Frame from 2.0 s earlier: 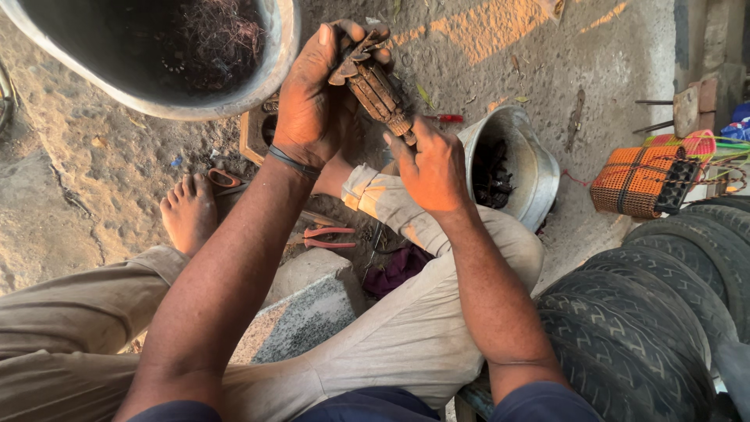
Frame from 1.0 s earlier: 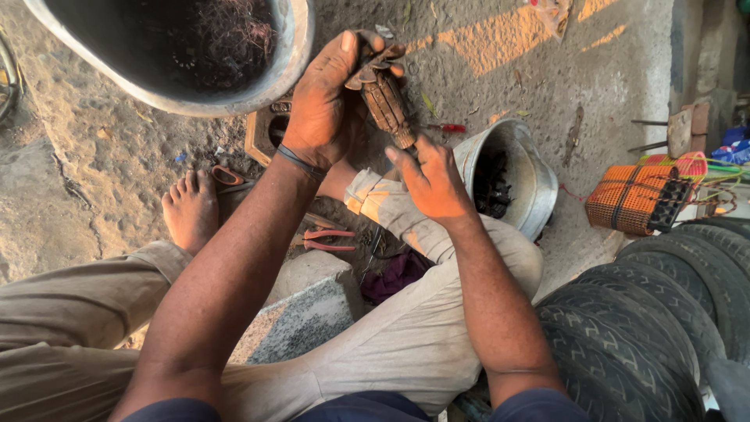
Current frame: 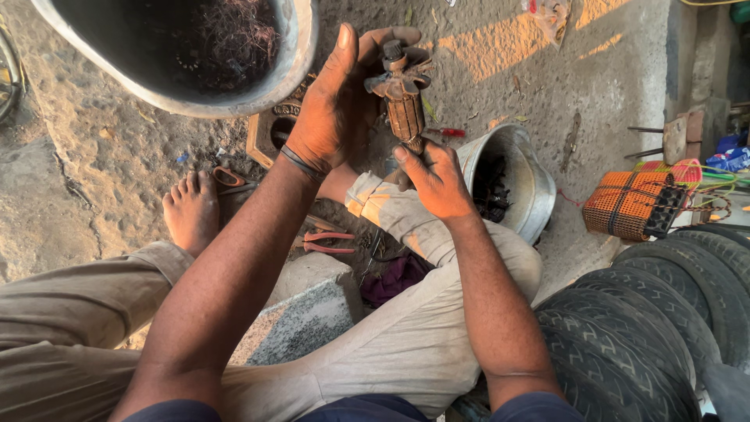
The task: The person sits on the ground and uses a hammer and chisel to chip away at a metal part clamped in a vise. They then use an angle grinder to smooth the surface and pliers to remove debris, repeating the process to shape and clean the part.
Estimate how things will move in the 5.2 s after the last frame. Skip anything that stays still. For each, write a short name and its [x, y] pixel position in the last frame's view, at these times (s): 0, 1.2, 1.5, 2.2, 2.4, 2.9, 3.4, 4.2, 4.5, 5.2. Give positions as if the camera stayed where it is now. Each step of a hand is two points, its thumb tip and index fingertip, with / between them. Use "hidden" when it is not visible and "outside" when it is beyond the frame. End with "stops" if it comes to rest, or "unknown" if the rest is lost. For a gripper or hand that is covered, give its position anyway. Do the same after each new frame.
rusty motor armature: [403, 105] [400, 105] [400, 106] [399, 108] [399, 108] [397, 108] [397, 109] [396, 98] [393, 98] [409, 124]
left hand: [337, 36]/[411, 37] [347, 42]/[394, 42] [351, 49]/[394, 43] [356, 52]/[395, 44] [356, 51]/[395, 45] [355, 53]/[395, 47] [361, 53]/[397, 49] [392, 105]/[395, 63] [384, 112]/[378, 52] [388, 114]/[385, 95]
right hand: [399, 151]/[398, 157] [406, 146]/[407, 169] [405, 149]/[406, 169] [403, 149]/[406, 170] [403, 149]/[406, 170] [400, 150]/[405, 171] [401, 151]/[403, 171] [409, 141]/[403, 169] [426, 128]/[410, 147] [452, 129]/[448, 145]

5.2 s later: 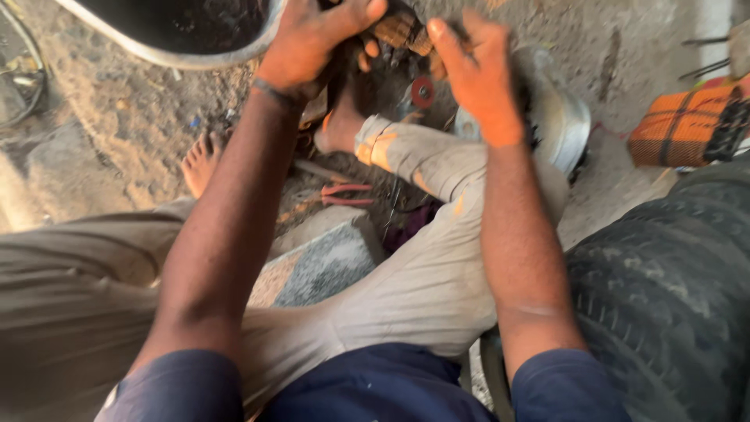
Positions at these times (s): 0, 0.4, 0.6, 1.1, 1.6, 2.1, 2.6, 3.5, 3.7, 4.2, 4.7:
rusty motor armature: [396, 26] [324, 51] [313, 83] [303, 89] [309, 78] [309, 78] [309, 78] [310, 80] [312, 79] [314, 80] [317, 85]
angle grinder with red disc: [415, 103] [415, 103] [415, 103] [410, 139] [433, 96] [443, 84] [450, 82] [373, 102] stops
left hand: [371, 18]/[368, 1] [348, 62]/[307, 36] [333, 97]/[295, 73] [315, 120]/[290, 87] [403, 160]/[394, 131] [439, 157]/[429, 140] [418, 155]/[426, 127] [316, 106]/[305, 87] [315, 109]/[304, 84] [308, 112]/[298, 76] [322, 102]/[306, 84]
right hand: [444, 26]/[445, 50] [711, 28]/[664, 33] [459, 93]/[462, 103] [391, 142]/[417, 147] [409, 106]/[425, 100] [446, 98]/[422, 87] [441, 82]/[433, 71] [369, 126]/[376, 112] stops

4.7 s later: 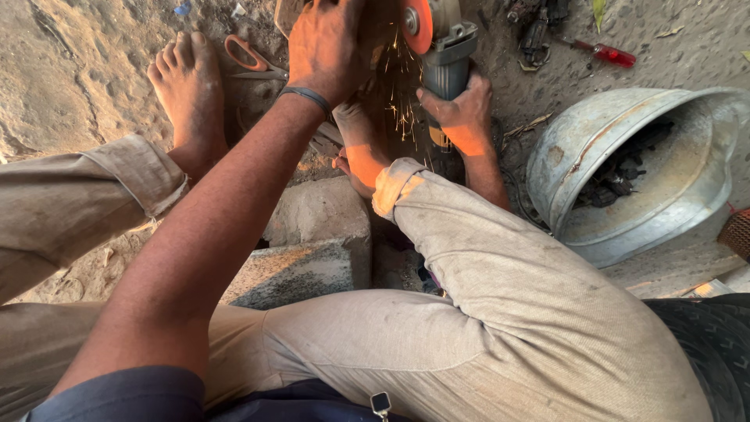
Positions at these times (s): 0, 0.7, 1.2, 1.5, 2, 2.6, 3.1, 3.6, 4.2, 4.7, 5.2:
angle grinder with red disc: [444, 61] [445, 61] [446, 61] [445, 61] [445, 61] [444, 68] [442, 76] [452, 79] [490, 80] [477, 89] [494, 69]
left hand: [375, 36]/outside [378, 25]/outside [369, 0]/outside outside [370, 34]/[357, 23] [368, 9]/[355, 4] [365, 2]/[351, 6] [358, 5]/[351, 3] [360, 43]/outside [365, 47]/outside [423, 144]/[445, 79]
right hand: [420, 93]/[443, 77] [422, 89]/[443, 70] [422, 90]/[444, 72] [422, 89]/[445, 73] [423, 90]/[442, 72] [421, 95]/[441, 79] [421, 102]/[441, 84] [425, 108]/[447, 89] [462, 97]/[473, 83] [450, 104]/[459, 93] [476, 69]/[476, 64]

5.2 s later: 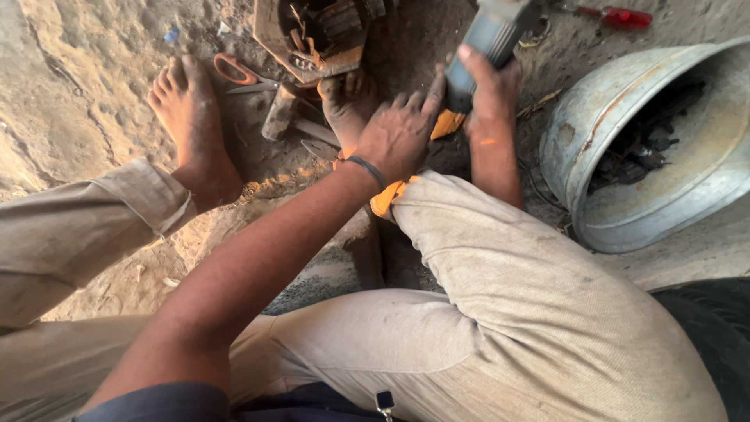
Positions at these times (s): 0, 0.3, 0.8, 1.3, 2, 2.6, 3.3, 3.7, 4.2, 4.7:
rusty motor armature: [337, 21] [337, 21] [337, 21] [337, 21] [332, 2] [247, 39] [262, 54] [249, 49] [271, 43] [268, 31]
angle grinder with red disc: [483, 49] [475, 46] [444, 56] [455, 54] [466, 44] [439, 63] stops
left hand: [420, 137]/[434, 67] [422, 128]/[428, 59] [437, 142]/[420, 108] [410, 102]/[416, 74] [337, 41]/[321, 5] [271, 64]/[249, 45] [291, 60]/[272, 34] [283, 57]/[271, 41] [287, 65]/[274, 43] [287, 61]/[271, 19]
right hand: [466, 53]/[467, 47] [466, 34]/[464, 33] [436, 59]/[439, 61] [426, 76]/[464, 75] [432, 72]/[475, 63] outside [319, 40]/outside outside [312, 139]/[321, 104] [306, 135]/[320, 107]

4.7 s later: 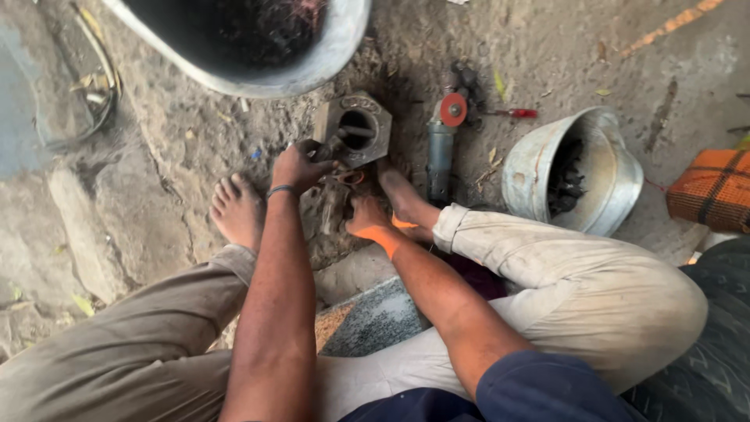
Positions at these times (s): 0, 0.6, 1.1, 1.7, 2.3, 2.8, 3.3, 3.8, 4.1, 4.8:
short-handled hammer: [336, 209] [370, 146] [354, 142] [376, 119] [399, 115] [366, 138] [365, 148] [379, 122] [365, 146] [382, 124]
left hand: [339, 163]/[321, 142] [340, 162]/[324, 151] [338, 163]/[326, 153] [341, 164]/[327, 152] [339, 164]/[326, 150] [346, 165]/[322, 146] [338, 153]/[336, 153] stops
right hand: [343, 218]/[348, 198] [359, 164]/[360, 163] [351, 176]/[362, 189] [354, 150]/[366, 162] [367, 143]/[377, 154] [353, 167]/[372, 175] [354, 175]/[369, 189] [356, 150]/[374, 157] [354, 176]/[371, 180] [360, 155]/[376, 163]

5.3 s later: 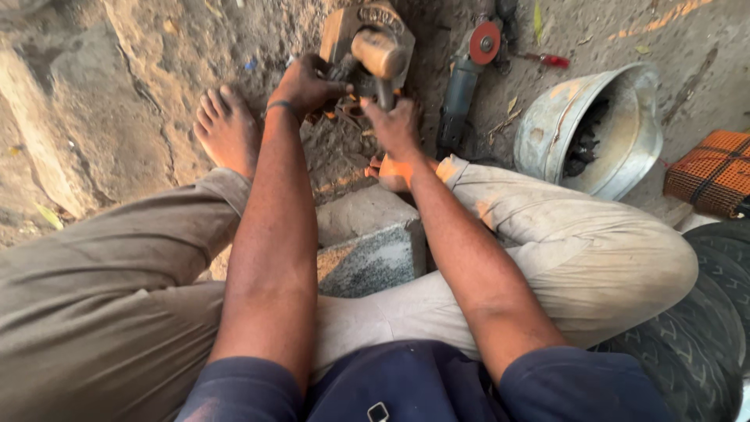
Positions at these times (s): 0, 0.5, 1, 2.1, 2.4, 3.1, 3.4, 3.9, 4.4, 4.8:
short-handled hammer: [380, 62] [376, 70] [375, 70] [377, 65] [397, 44] [374, 61] [418, 40] [425, 38] [428, 42] [424, 24]
left hand: [357, 84]/[339, 67] [350, 66]/[346, 71] [348, 69]/[344, 72] [351, 67]/[345, 72] [357, 83]/[338, 71] [350, 67]/[345, 66] stops
right hand: [361, 97]/[378, 113] [358, 105]/[375, 118] [357, 89]/[375, 104] [359, 101]/[378, 118] [367, 79]/[390, 92] [359, 102]/[376, 113] [374, 72]/[387, 82] [377, 59]/[400, 68] [377, 62]/[386, 77] [381, 53]/[413, 63]

